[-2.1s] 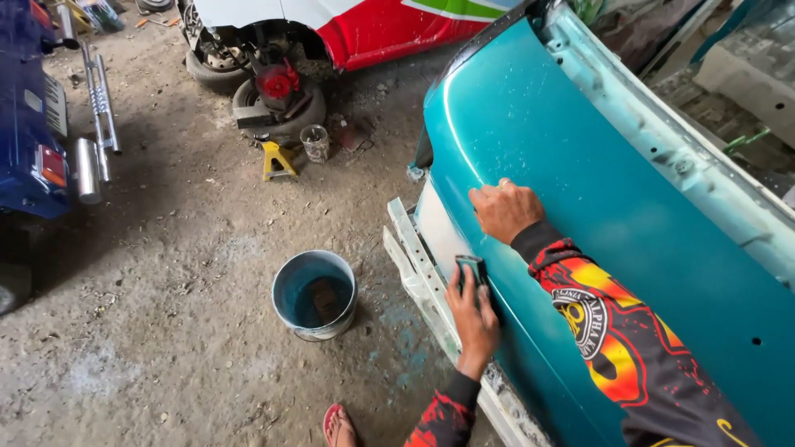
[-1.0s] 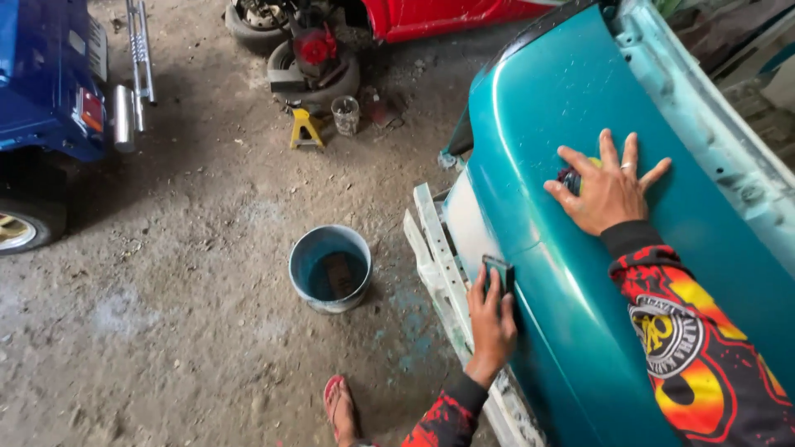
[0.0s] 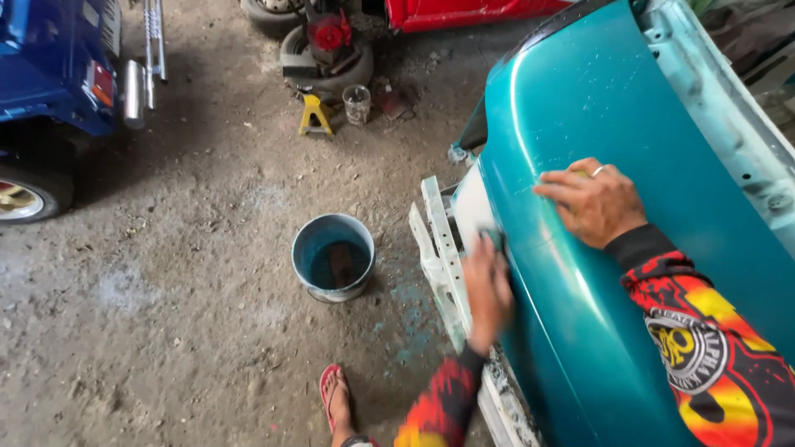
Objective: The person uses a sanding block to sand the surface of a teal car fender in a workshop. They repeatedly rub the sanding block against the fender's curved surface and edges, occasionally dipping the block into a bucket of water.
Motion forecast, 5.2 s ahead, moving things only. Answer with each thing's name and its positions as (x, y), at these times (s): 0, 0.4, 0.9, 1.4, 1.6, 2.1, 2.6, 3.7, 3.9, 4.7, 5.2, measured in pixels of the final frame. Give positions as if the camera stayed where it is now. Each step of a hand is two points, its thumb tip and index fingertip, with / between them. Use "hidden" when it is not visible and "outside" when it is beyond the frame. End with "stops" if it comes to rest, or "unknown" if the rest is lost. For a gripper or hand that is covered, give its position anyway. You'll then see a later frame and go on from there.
sanding block wrapped in sandpaper: (492, 243) (498, 269) (471, 248) (470, 253) (469, 254) (450, 219) (479, 262) (474, 215) (484, 245) (476, 212) (468, 199)
small yellow and dark sponge: (555, 202) (537, 210) (541, 209) hidden hidden hidden (454, 385) hidden hidden (547, 185) (545, 183)
left hand: (494, 252)/(484, 231) (491, 271)/(480, 249) (479, 260)/(468, 240) unknown
right hand: (556, 200)/(537, 193) (523, 224)/(536, 216) (526, 221)/(538, 216) (471, 413)/(495, 318) (501, 437)/(543, 347) (698, 346)/(730, 325) (577, 418)/(599, 399) (501, 226)/(519, 223) (500, 223)/(520, 229) (536, 192)/(538, 169) (532, 191)/(535, 165)

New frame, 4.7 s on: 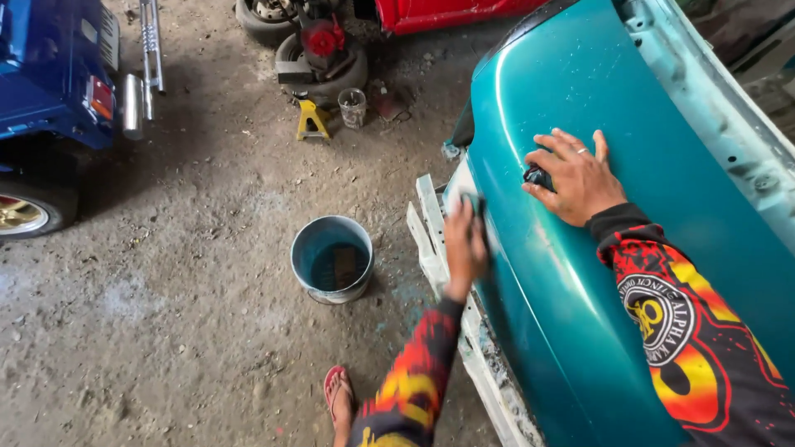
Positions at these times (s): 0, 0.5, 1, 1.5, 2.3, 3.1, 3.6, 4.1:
sanding block wrapped in sandpaper: (471, 207) (463, 194) (492, 269) (459, 230) (449, 218) (444, 202) (492, 259) (477, 224)
left hand: (483, 231)/(474, 207) (478, 220)/(467, 200) (490, 260)/(478, 238) (467, 244)/(457, 224) (461, 247)/(452, 231) (463, 226)/(452, 209) (490, 253)/(480, 230) (485, 241)/(475, 217)
right hand: (530, 184)/(530, 160) (526, 184)/(528, 157) (523, 182)/(525, 155) (516, 187)/(525, 161) (517, 188)/(526, 158) (515, 189)/(523, 158) stops

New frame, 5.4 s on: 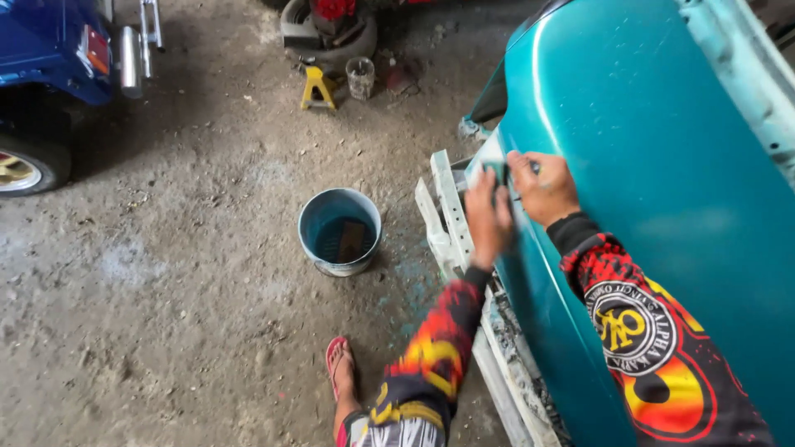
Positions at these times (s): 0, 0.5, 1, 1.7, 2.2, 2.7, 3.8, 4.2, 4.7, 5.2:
sanding block wrapped in sandpaper: (494, 176) (526, 249) (511, 206) (519, 247) (472, 184) (489, 227) (466, 195) (474, 208) (503, 269) (490, 186)
small yellow and dark sponge: (534, 168) (621, 152) (620, 146) (615, 147) (611, 147) stops
left hand: (509, 208)/(498, 186) (517, 241)/(511, 216) (514, 227)/(510, 198) (513, 249)/(506, 223) (488, 210)/(479, 190) (494, 240)/(484, 217) (478, 219)/(468, 203) (483, 227)/(473, 208) (499, 259)/(489, 237) (499, 216)/(493, 189)
right hand: (511, 152)/(512, 184) (593, 157)/(606, 144) (595, 154)/(609, 134) (590, 153)/(604, 133) stops

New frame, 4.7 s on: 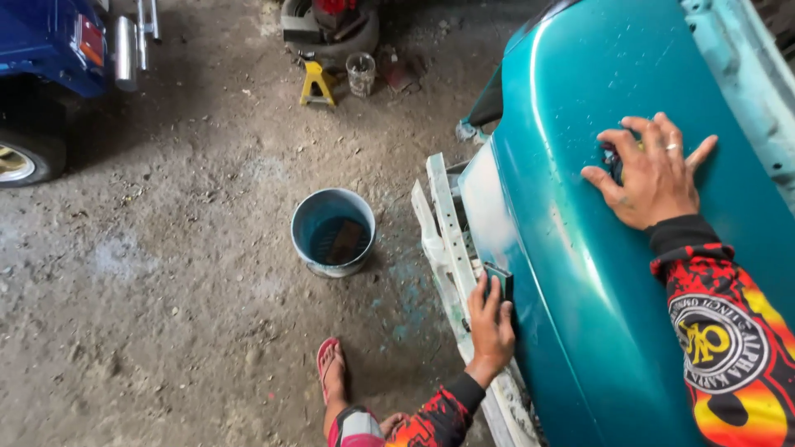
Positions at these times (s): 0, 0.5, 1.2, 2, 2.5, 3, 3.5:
sanding block wrapped in sandpaper: (498, 283) (488, 197) (520, 249) (497, 234) (460, 177) (585, 234) (620, 228)
small yellow and dark sponge: (614, 159) (612, 160) (601, 167) (555, 174) (547, 206) hidden hidden
left hand: (495, 272)/(485, 249) (496, 228)/(491, 201) (513, 249)/(512, 236) (503, 246)/(496, 224) (470, 192)/(460, 175) (538, 313)/(507, 263) (518, 209)/(486, 182)
right hand: (588, 166)/(604, 143) (587, 169)/(603, 145) (591, 166)/(574, 149) (541, 148)/(537, 189) (524, 187)/(530, 217) (598, 228)/(605, 240) (660, 219)/(658, 244)

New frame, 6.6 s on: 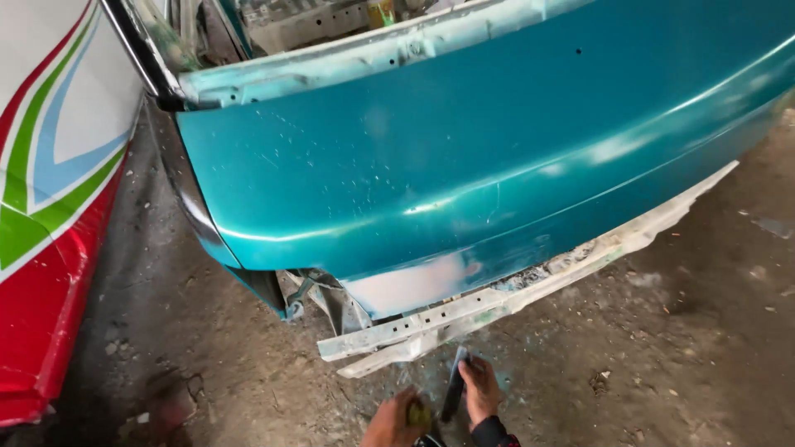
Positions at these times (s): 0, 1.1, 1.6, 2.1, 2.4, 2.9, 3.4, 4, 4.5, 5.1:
sanding block wrapped in sandpaper: (456, 382) (506, 276) (437, 295) (496, 272) (455, 287) (503, 283) (508, 282) (490, 294) (414, 292) (398, 305)
small yellow and dark sponge: (417, 412) (392, 167) (392, 164) (399, 162) (401, 159) (399, 159) (403, 156) stops
left hand: (420, 434)/(418, 428) (388, 197)/(410, 191) (390, 196)/(414, 187) (391, 198)/(416, 188) (392, 194)/(418, 186) (392, 196)/(416, 187) (391, 193)/(415, 186) (388, 198)/(412, 191) (389, 195)/(413, 185) (394, 193)/(416, 184)
right hand: (465, 365)/(471, 363) (507, 270)/(514, 277) (458, 283)/(474, 290) (500, 262)/(509, 266) (469, 275)/(482, 279) (508, 276)/(518, 289) (511, 279)/(518, 292) (497, 290)/(506, 300) (430, 287)/(448, 295) (412, 300)/(426, 310)

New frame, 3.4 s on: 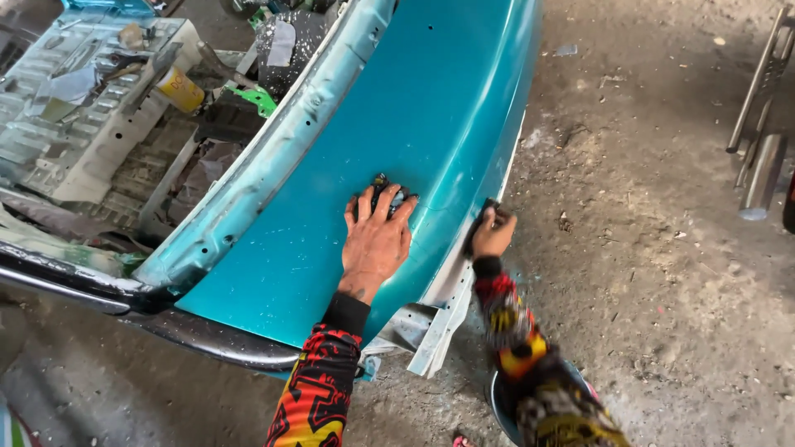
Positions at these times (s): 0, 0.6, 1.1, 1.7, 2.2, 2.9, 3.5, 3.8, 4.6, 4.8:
sanding block wrapped in sandpaper: (488, 219) (482, 236) (445, 278) (440, 297) (475, 249) (489, 203) (461, 259) (453, 262) (475, 237) (457, 260)
small yellow and dark sponge: (386, 195) (387, 199) (384, 195) (383, 194) (381, 196) (384, 198) (416, 165) stops
left hand: (400, 226)/(412, 208) (401, 231)/(412, 212) (399, 228)/(409, 208) (399, 224)/(409, 206) (398, 225)/(407, 209) (402, 229)/(409, 208) (430, 184)/(435, 173) (433, 181)/(431, 176) stops
right hand: (490, 215)/(498, 219) (486, 230)/(495, 231) (453, 265)/(467, 260) (447, 285)/(460, 283) (474, 247)/(482, 246) (482, 208)/(491, 202) (459, 243)/(467, 234) (457, 253)/(462, 242) (477, 225)/(485, 221) (467, 242)/(481, 236)

